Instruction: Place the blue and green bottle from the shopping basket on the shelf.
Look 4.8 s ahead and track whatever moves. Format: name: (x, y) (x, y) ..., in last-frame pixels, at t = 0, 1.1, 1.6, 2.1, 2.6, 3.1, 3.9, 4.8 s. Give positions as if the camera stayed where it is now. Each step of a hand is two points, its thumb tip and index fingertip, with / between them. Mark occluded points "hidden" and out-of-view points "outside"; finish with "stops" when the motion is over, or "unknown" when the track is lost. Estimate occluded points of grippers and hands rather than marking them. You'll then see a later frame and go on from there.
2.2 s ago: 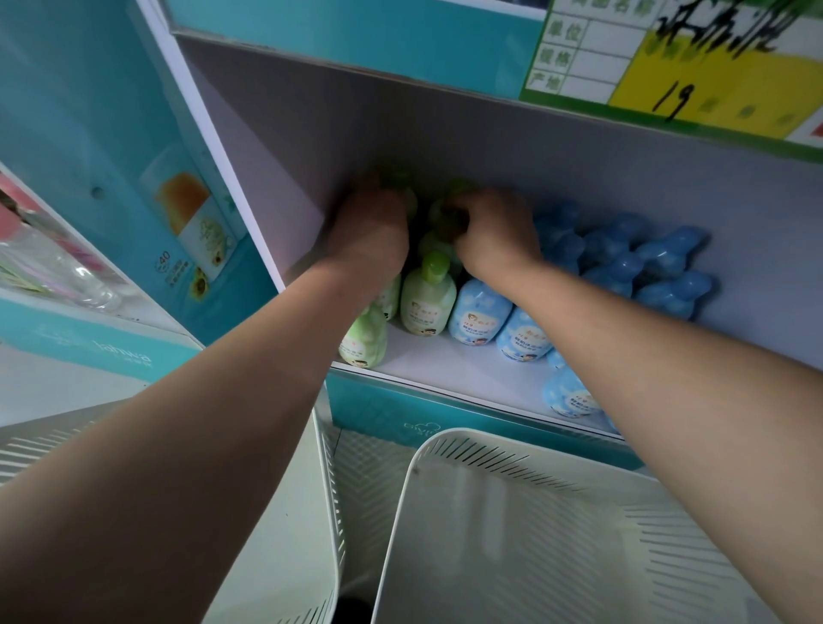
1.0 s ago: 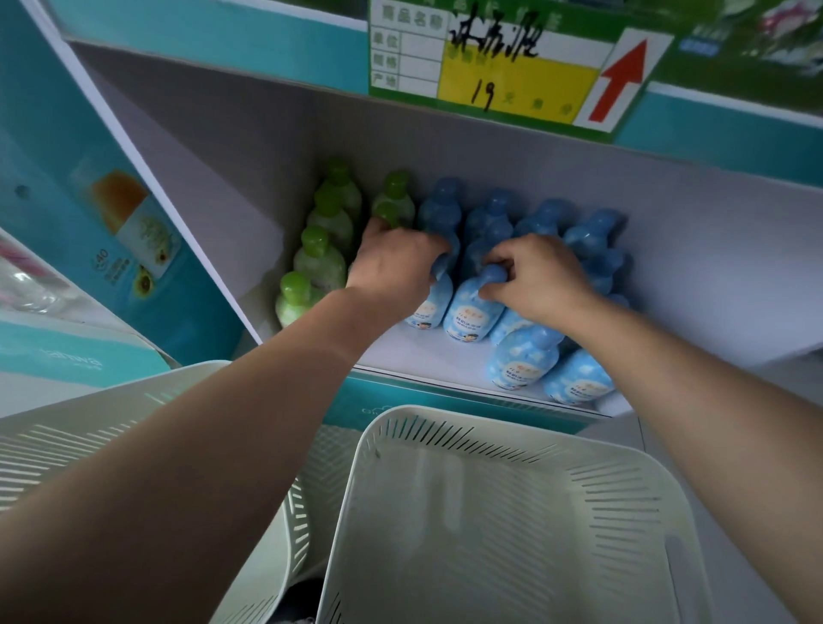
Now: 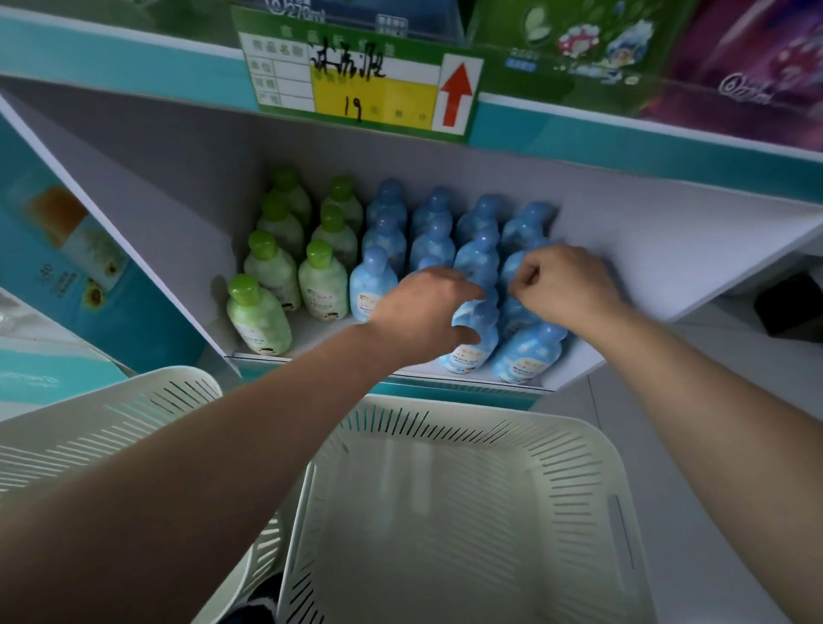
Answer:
green mushroom-cap bottle: (572, 39) (572, 39) (572, 39) (572, 39) (572, 39) (572, 39) (572, 39) outside
pink mushroom-cap bottle: (752, 64) (752, 64) (752, 64) (752, 64) (752, 64) (752, 64) outside outside
left hand: (478, 330)/(484, 290) (483, 270)/(494, 260) (481, 269)/(491, 263) (436, 270)/(456, 230) (383, 256)/(406, 233) (400, 292)/(408, 267) unknown
right hand: (518, 281)/(516, 288) (544, 286)/(541, 271) (543, 278)/(539, 266) (523, 276)/(525, 256) (486, 267)/(484, 264) (498, 296)/(498, 280) unknown

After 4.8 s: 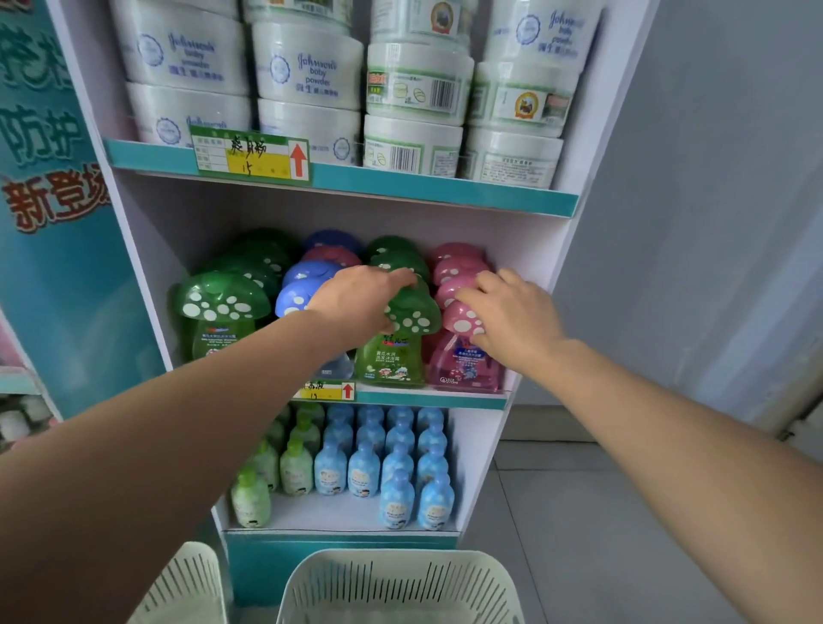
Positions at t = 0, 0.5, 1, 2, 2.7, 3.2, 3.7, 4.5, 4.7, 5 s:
left hand: (393, 322)/(412, 275) (391, 259)/(400, 248) (399, 278)/(401, 259) (392, 266)/(392, 251) (372, 254)/(374, 239) (267, 299)/(257, 277) (248, 320)/(260, 276) (257, 274)/(259, 252) (257, 272)/(260, 252) (269, 245)/(265, 231)
right hand: (470, 331)/(460, 292) (463, 277)/(463, 271) (455, 287)/(469, 272) (445, 273)/(452, 254) (432, 265)/(445, 253) (304, 323)/(331, 284) (305, 326)/(324, 276) (317, 281)/(321, 258) (320, 280)/(321, 257) (322, 254)/(327, 249)

